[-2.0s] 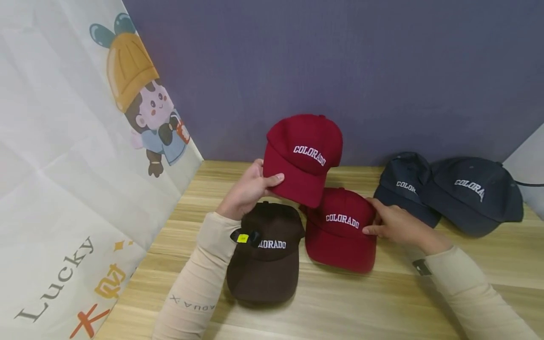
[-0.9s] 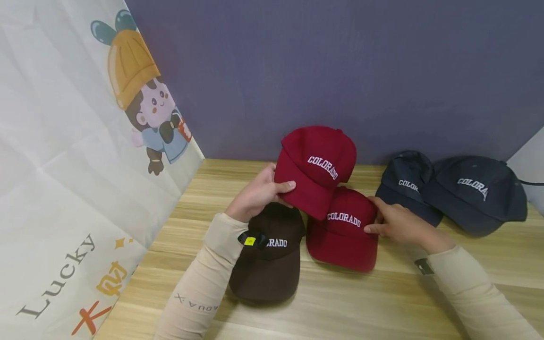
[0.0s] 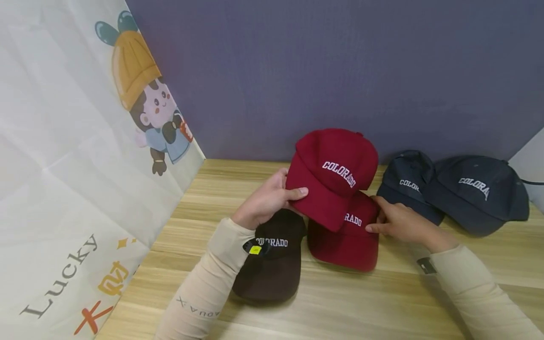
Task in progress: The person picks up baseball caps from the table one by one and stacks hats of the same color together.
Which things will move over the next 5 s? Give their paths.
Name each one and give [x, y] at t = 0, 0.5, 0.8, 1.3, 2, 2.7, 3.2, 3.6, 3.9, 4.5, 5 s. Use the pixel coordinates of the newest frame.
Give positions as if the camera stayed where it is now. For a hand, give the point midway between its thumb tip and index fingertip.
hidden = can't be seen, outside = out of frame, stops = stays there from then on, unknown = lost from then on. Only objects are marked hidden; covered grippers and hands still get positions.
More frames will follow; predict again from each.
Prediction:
red Colorado cap: [332, 178] [341, 183] [345, 188] [351, 194] [355, 198] [354, 201] [356, 206] [355, 207] [353, 212] [351, 217] [350, 220]
left hand: [308, 185] [316, 192] [320, 196] [331, 205] [328, 210] [322, 191] [326, 202] [324, 204] [325, 210] [325, 219] [326, 224]
right hand: [370, 216] [372, 217] [376, 217] [381, 216] [394, 211] [396, 209] [400, 209] [399, 211] [399, 213] [396, 217] [393, 221]

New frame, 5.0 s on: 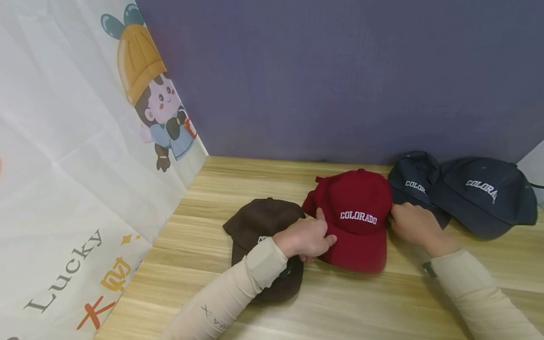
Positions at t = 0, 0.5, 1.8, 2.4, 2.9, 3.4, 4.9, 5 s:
red Colorado cap: [354, 220] [353, 224] [343, 222] [342, 222] [339, 216] [336, 212] [331, 201] [331, 202]
brown Colorado cap: [258, 225] [258, 225] [236, 218] [257, 233] [257, 225] [265, 204] [254, 201] [254, 201]
left hand: [331, 224] [332, 230] [316, 216] [263, 207] [263, 203] [274, 185] [336, 216] [342, 221]
right hand: [398, 222] [395, 227] [392, 200] [369, 204] [369, 206] [355, 212] [383, 205] [390, 204]

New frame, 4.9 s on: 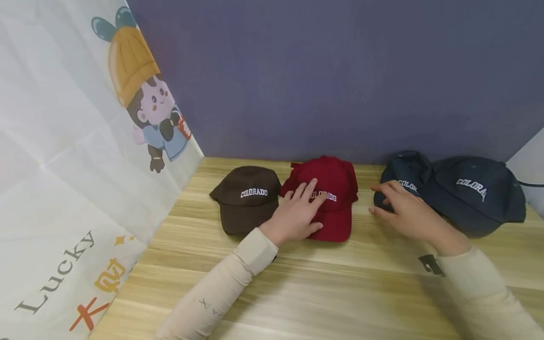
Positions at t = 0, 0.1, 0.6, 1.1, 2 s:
navy Colorado cap: [405, 179] [405, 179] [404, 182] [403, 183] [382, 208]
left hand: [328, 211] [335, 216] [342, 231] stops
right hand: [374, 200] [380, 198] [398, 212] [406, 213] [392, 243]

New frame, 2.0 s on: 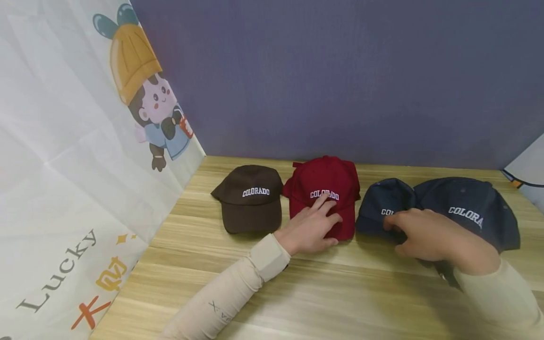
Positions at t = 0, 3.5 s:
navy Colorado cap: [386, 208] [407, 246]
navy Colorado cap: [468, 212] [457, 190]
left hand: [342, 233] [393, 312]
right hand: [395, 243] [446, 197]

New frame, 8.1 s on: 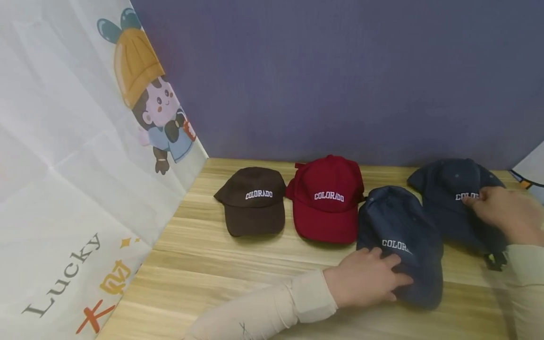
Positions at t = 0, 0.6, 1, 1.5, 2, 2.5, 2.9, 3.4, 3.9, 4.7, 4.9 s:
navy Colorado cap: hidden [479, 186] [482, 181] [480, 175] [478, 173] [475, 171] [473, 170] [467, 171] [459, 177] [444, 185] [440, 187]
left hand: [408, 296] [407, 295] [407, 294] [407, 292] [408, 293] [407, 292] [407, 293] [406, 291] [405, 287] stops

